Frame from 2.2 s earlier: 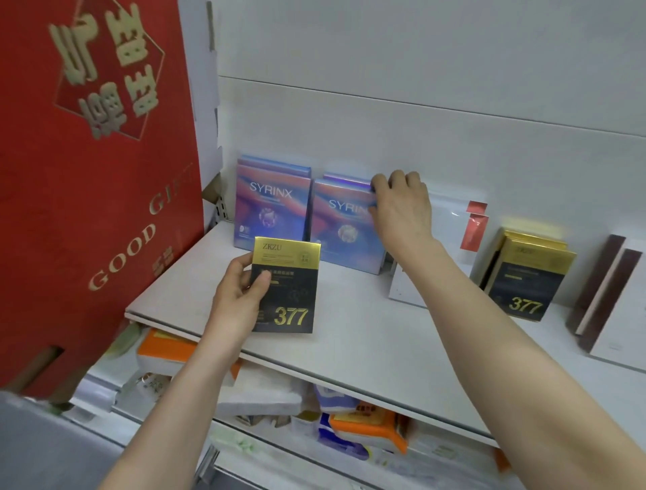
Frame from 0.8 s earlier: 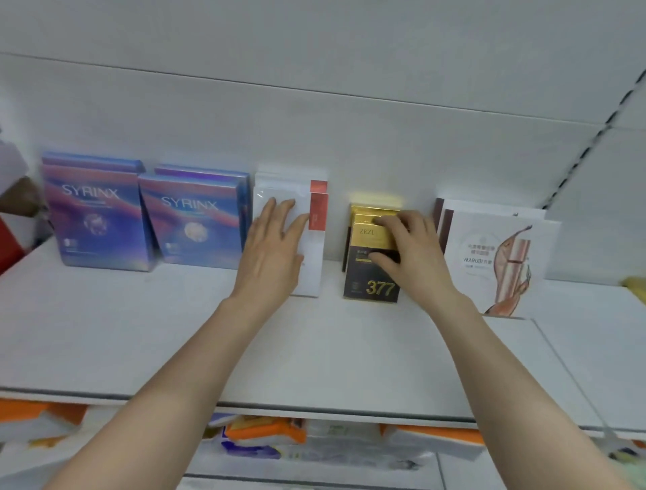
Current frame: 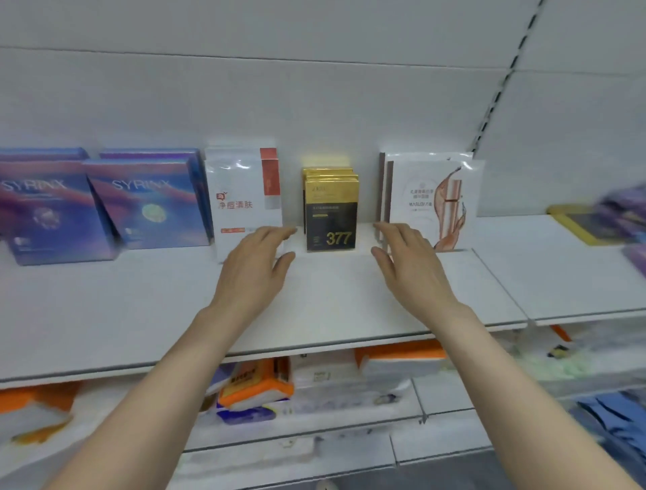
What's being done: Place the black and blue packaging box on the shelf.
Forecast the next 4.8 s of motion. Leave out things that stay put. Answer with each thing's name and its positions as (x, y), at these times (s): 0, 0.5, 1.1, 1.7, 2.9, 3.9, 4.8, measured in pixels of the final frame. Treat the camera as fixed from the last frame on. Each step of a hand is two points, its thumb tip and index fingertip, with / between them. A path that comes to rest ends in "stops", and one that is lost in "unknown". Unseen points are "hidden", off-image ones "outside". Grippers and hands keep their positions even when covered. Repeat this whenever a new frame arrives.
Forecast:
black and gold 377 box: (587, 224) (587, 224) (573, 225) (526, 252) (500, 256) (78, 329) outside
blue SYRINX box: (637, 257) (637, 257) outside outside outside (184, 257) (34, 221)
left hand: (290, 251)/(291, 224) (478, 294)/(483, 272) (624, 242)/(614, 225) (587, 260)/(568, 265) (530, 266)/(520, 252) (22, 351)/(20, 336) outside
right hand: (377, 248)/(378, 226) (609, 326)/(612, 303) outside outside outside (204, 212)/(207, 177) (81, 191)/(66, 172)

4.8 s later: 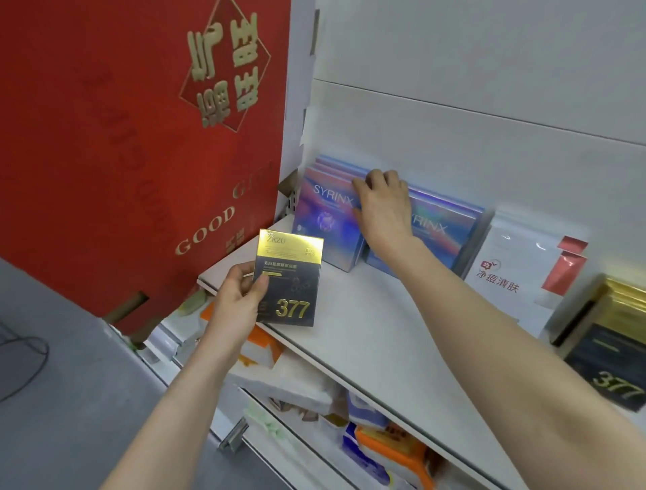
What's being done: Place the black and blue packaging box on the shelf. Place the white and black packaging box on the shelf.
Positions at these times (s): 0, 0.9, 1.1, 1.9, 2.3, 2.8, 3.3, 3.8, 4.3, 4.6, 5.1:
black and gold 377 box: (287, 278) (613, 378) (609, 371) (618, 358) stops
left hand: (263, 273)/(264, 263) (483, 327)/(508, 296) (491, 327)/(511, 292) (513, 365)/(531, 335) outside unknown
right hand: (368, 209)/(367, 191) outside (627, 370)/outside outside outside unknown

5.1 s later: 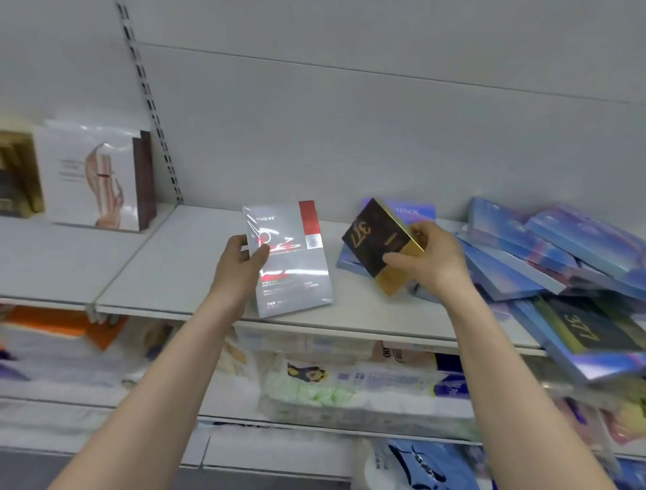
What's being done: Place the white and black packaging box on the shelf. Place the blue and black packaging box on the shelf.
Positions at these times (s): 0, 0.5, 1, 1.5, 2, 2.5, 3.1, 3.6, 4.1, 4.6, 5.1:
white box with red corner: (288, 259) (231, 277) (55, 290) outside outside outside outside stops
black and gold 377 box: (382, 245) (336, 264) (164, 247) outside outside outside stops
blue SYRINX box: (404, 220) (404, 220) (404, 220) (404, 220) (404, 220) (404, 220) (404, 220) (404, 220) (404, 220) (404, 220) (391, 235)
left hand: (267, 243)/(261, 239) (198, 267)/(193, 263) outside outside outside outside outside outside outside (170, 294)/(187, 277) (373, 259)/(383, 231)
right hand: (384, 255)/(402, 235) (350, 276)/(356, 259) (160, 227)/(167, 214) outside outside outside outside outside (21, 261)/(46, 244) (270, 347)/(294, 328) (423, 301)/(445, 281)

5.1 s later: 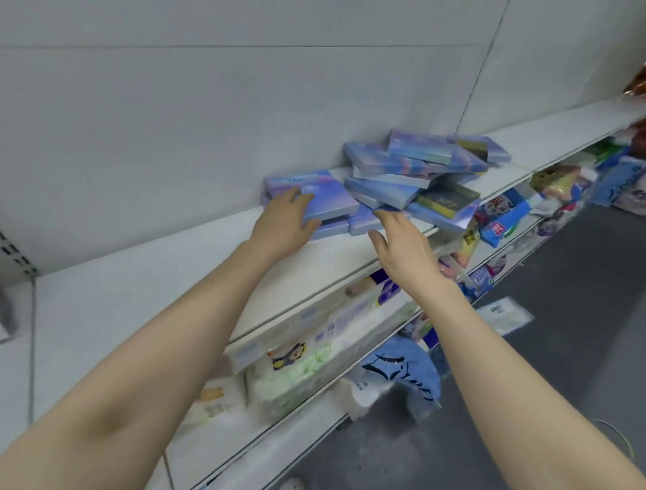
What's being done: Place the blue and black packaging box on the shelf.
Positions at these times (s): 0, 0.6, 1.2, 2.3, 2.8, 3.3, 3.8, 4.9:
blue SYRINX box: (313, 196) (276, 231) (254, 240) (142, 359) outside hidden outside hidden
black and gold 377 box: hidden (312, 194) (305, 207) (241, 271) outside outside outside outside
left hand: (316, 220)/(307, 195) (289, 243)/(274, 221) (270, 235)/(205, 230) (71, 394)/(70, 379) unknown
right hand: (375, 229)/(378, 209) (330, 190)/(330, 183) (299, 207)/(316, 196) (245, 238)/(243, 224) outside outside outside unknown

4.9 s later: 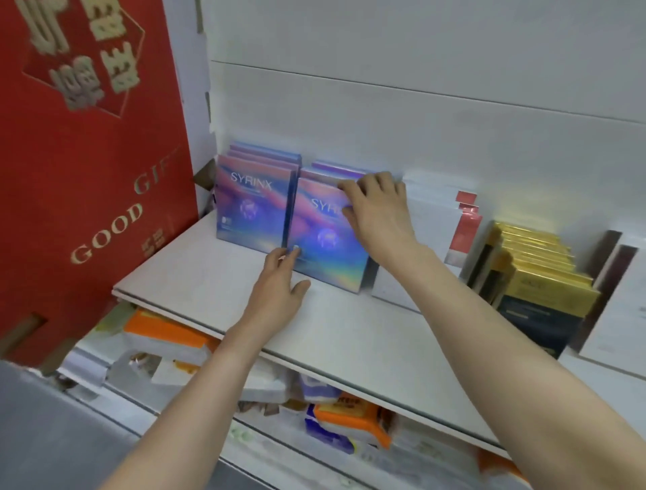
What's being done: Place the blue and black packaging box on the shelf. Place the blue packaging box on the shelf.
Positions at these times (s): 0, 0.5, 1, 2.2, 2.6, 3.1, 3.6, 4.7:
blue SYRINX box: (329, 234) (331, 231) (341, 221) stops
left hand: (305, 281)/(297, 247) (307, 279)/(299, 243) (314, 270)/(319, 254) outside outside outside outside outside
right hand: (351, 214)/(349, 192) (354, 227)/(353, 189) (393, 254)/(394, 231) outside outside outside outside outside

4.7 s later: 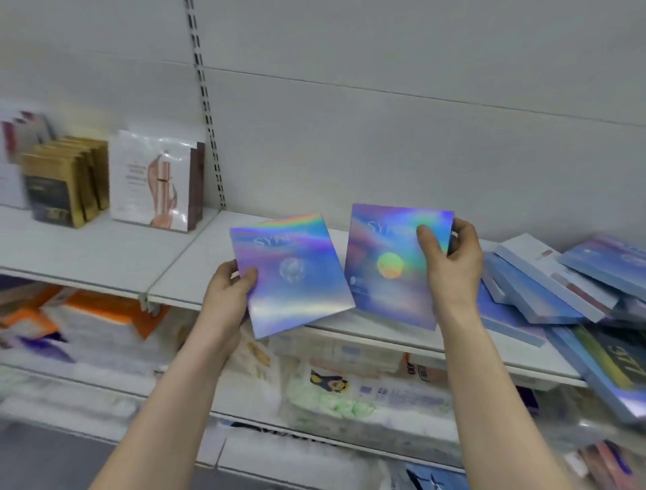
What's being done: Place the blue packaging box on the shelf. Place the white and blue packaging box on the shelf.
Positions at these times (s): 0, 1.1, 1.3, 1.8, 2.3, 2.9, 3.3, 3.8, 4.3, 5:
blue SYRINX box: (292, 274) outside outside outside outside outside outside outside outside outside
blue SYRINX box: (396, 265) outside outside outside outside outside outside hidden hidden hidden
left hand: (253, 270)/(254, 264) outside outside outside outside outside outside outside outside outside
right hand: (423, 228)/(435, 223) outside outside outside outside outside outside outside outside outside/(12, 242)

